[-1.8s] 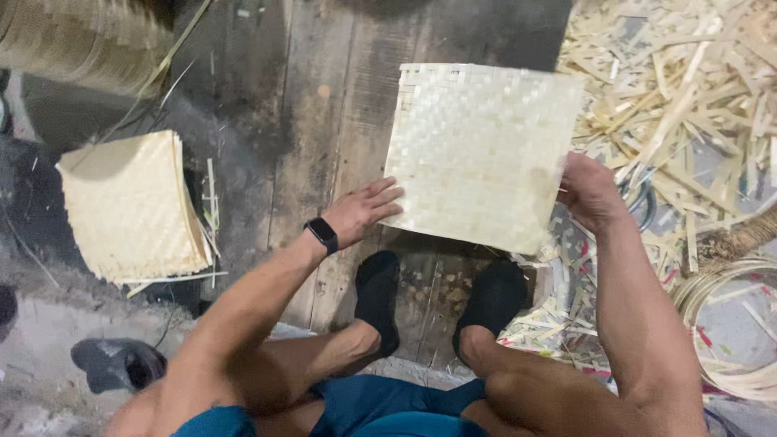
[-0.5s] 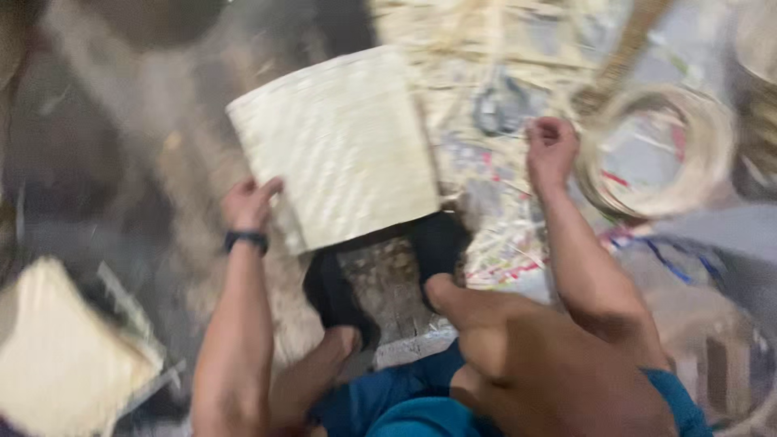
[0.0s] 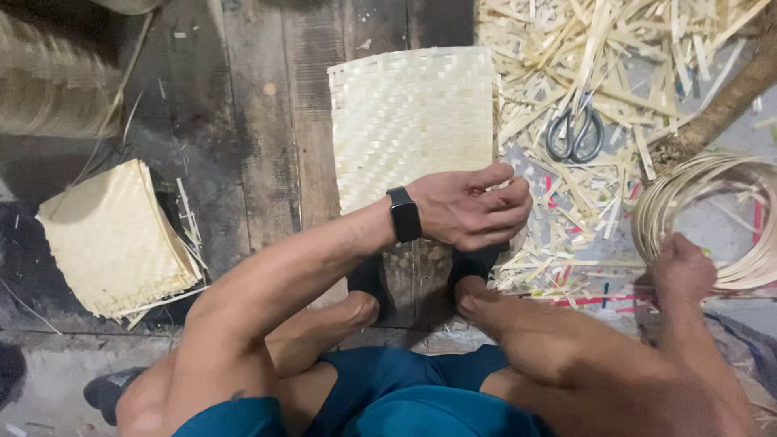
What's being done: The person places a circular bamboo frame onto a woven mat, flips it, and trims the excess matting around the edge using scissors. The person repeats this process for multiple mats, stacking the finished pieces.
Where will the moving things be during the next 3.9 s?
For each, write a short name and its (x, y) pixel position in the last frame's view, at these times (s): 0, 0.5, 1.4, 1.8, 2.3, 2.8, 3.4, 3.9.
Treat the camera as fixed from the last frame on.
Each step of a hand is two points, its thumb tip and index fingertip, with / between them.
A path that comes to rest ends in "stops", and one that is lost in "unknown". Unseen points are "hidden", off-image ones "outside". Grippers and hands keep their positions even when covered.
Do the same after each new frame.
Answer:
thin bamboo hoop: hidden hidden (428, 146) (418, 130) (404, 145) (408, 142) (423, 149) (418, 148)
left hand: (488, 222)/(512, 208) (486, 197)/(503, 184) (303, 130)/(316, 157) (308, 141)/(321, 160) (338, 153)/(331, 141) (342, 153)/(339, 147) (350, 160)/(344, 153) (400, 86)/(400, 77)

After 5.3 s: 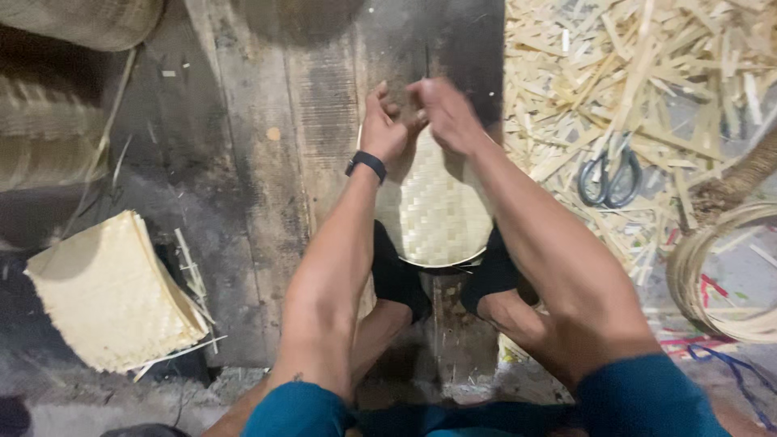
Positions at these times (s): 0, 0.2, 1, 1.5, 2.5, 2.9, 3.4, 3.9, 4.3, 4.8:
pale woven bamboo mat: (435, 194) (438, 187) (432, 148) (432, 177) (460, 186) (464, 180) (458, 195) (453, 192) (452, 189) (463, 189)
thin bamboo hoop: (435, 194) (441, 188) (432, 148) (432, 177) (463, 189) (466, 183) (460, 198) (454, 195) (453, 192) (462, 194)
large metal scissors: (611, 168) (611, 168) (611, 168) (611, 168) (611, 168) (611, 168) (605, 164) (559, 234) (552, 191) (537, 159)
left hand: (413, 110)/(382, 90) (364, 153)/(359, 154) (328, 165)/(322, 162) (352, 157)/(367, 159) (363, 185)/(355, 174) (377, 183)/(363, 166) (490, 236)/(438, 161) (495, 222)/(437, 145) (488, 219)/(445, 142) (474, 234)/(463, 151)
right hand: (428, 92)/(425, 96) (374, 137)/(426, 143) unknown

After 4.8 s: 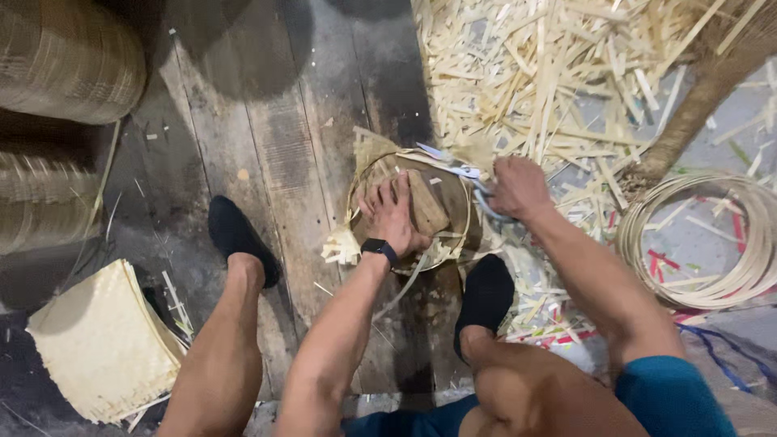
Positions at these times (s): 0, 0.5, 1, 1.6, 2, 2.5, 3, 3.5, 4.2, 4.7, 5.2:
pale woven bamboo mat: (410, 206) (403, 218) (405, 226) (399, 225) (402, 227) (402, 227) (397, 225) (397, 229) (396, 236) (400, 238) (409, 237)
thin bamboo hoop: (410, 211) (404, 220) (405, 227) (399, 225) (402, 227) (402, 227) (397, 225) (397, 229) (396, 236) (400, 238) (409, 237)
round wooden mold with block base: (410, 209) (404, 220) (408, 226) (401, 227) (405, 227) (405, 230) (398, 228) (399, 233) (399, 239) (400, 241) (410, 243)
large metal scissors: (469, 174) (483, 181) (472, 182) (475, 182) (471, 181) (455, 177) (453, 180) (449, 181) (438, 185) (547, 135) (553, 132)
left hand: (427, 245)/(401, 174) (431, 252)/(393, 188) (428, 262)/(390, 189) (400, 241)/(399, 195) (429, 264)/(384, 193) (410, 276)/(402, 196) (432, 241)/(359, 209) (421, 268)/(383, 197) (391, 286)/(421, 208) (379, 188)/(365, 179) (399, 178)/(394, 178)
right hand: (486, 194)/(505, 177) (491, 198)/(506, 179) (482, 196)/(503, 178) (482, 194)/(504, 188) (478, 197)/(504, 182) (478, 195)/(490, 169) (463, 197)/(486, 164) (468, 192)/(486, 178) (459, 191)/(473, 180) (527, 166)/(565, 147) (456, 212)/(463, 215)

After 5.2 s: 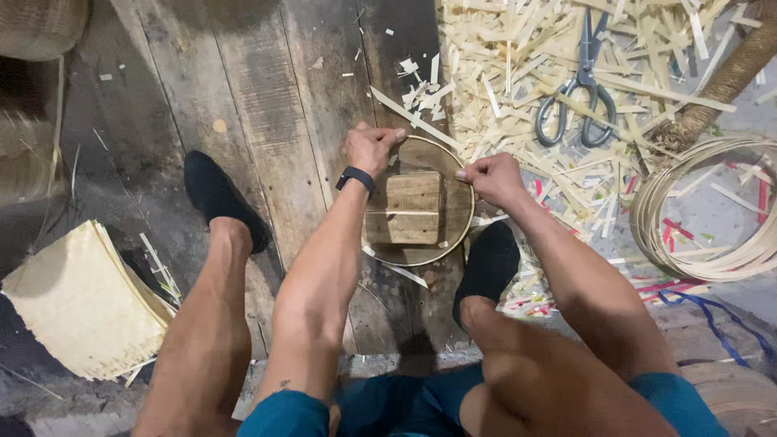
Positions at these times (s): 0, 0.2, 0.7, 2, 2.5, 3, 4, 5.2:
pale woven bamboo mat: (409, 200) (408, 197) (402, 204) (373, 157) (376, 147) (327, 145) (194, 35) (194, 35)
thin bamboo hoop: (409, 200) (408, 197) (402, 204) (372, 158) (375, 148) (326, 145) (195, 37) (195, 37)
round wooden mold with block base: (409, 206) (405, 201) (403, 203) (404, 157) (431, 169) (521, 194) (423, 198) (429, 182)
pale woven bamboo mat: (83, 301) (83, 301) (83, 301) (83, 301) (83, 301) (83, 301) (83, 301) (119, 268)
stack of square woven mats: (86, 303) (86, 303) (86, 303) (86, 303) (86, 303) (86, 303) (86, 303) (141, 262)
left hand: (399, 133)/(393, 133) (357, 143)/(351, 138) (345, 187)/(341, 184) (347, 192)/(342, 165) (344, 168)/(343, 149) (354, 147)/(337, 117) (191, 129)/(179, 108) (186, 327)/(160, 292)
right hand: (461, 173)/(468, 176) (463, 189)/(467, 190) (467, 199)/(466, 200) (392, 179)/(400, 149) (457, 174)/(440, 164) (549, 178)/(525, 164) (481, 197)/(462, 196) (481, 210)/(468, 222)

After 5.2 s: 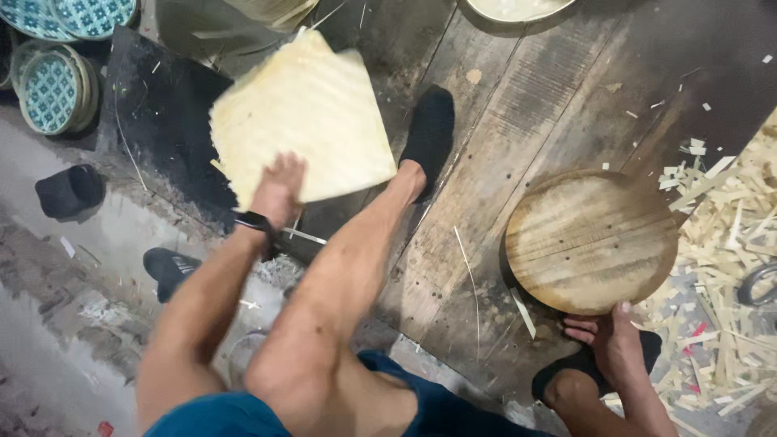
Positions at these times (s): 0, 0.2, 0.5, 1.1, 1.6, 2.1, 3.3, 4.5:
round wooden mold with block base: (590, 242) (582, 238) (580, 228) hidden hidden hidden hidden hidden
pale woven bamboo mat: (301, 121) (300, 121) (285, 68) (584, 221) (587, 209) (576, 214) stops
thin bamboo hoop: hidden hidden hidden hidden hidden hidden (689, 397) (571, 220)
stack of square woven mats: (301, 125) (302, 128) (325, 125) stops
left hand: (294, 204)/(300, 161) (302, 190)/(311, 161) (308, 107)/(339, 68) (505, 206)/(488, 171) (498, 190)/(483, 189) (456, 140)/(452, 128) (768, 253)/(724, 296) (498, 186)/(494, 180)
right hand: (627, 302)/(587, 298) (622, 297)/(581, 298) (657, 293)/(650, 293) (640, 263)/(650, 262) (704, 282)/(725, 282) outside outside (645, 260)/(661, 250)

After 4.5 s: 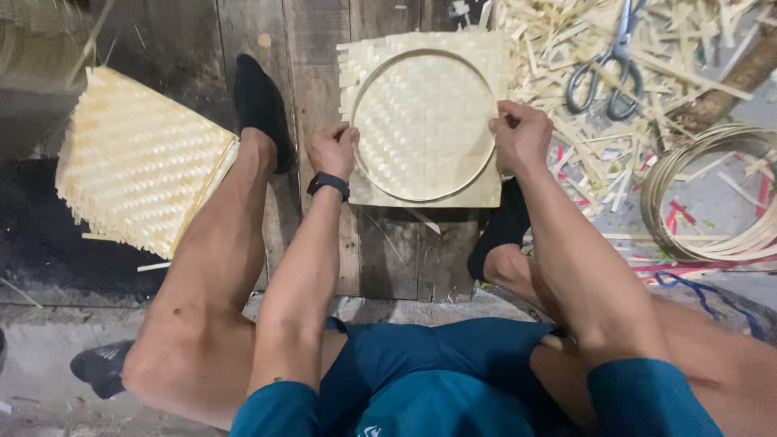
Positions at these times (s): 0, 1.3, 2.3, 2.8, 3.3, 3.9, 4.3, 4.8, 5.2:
pale woven bamboo mat: (424, 119) (424, 119) (432, 132) (435, 142) (430, 145) (428, 151) (429, 150) (426, 115) (432, 139)
thin bamboo hoop: (424, 125) (414, 129) (433, 144) (437, 145) (430, 146) (429, 148) (433, 150) (426, 115) (432, 139)
left hand: (352, 131)/(346, 128) (352, 126)/(346, 127) (416, 71)/(415, 63) (419, 71)/(418, 68) (422, 74)/(421, 76) (388, 61)/(373, 46) (367, 118)/(369, 124) (321, 119)/(317, 118) (353, 120)/(374, 116)
right hand: (495, 123)/(501, 107) (487, 124)/(490, 117) (427, 204)/(405, 158) (399, 214)/(402, 164) (451, 83)/(451, 66) (401, 56)/(402, 70) (369, 93)/(400, 91) (608, 47)/(633, 31) (490, 128)/(499, 133)

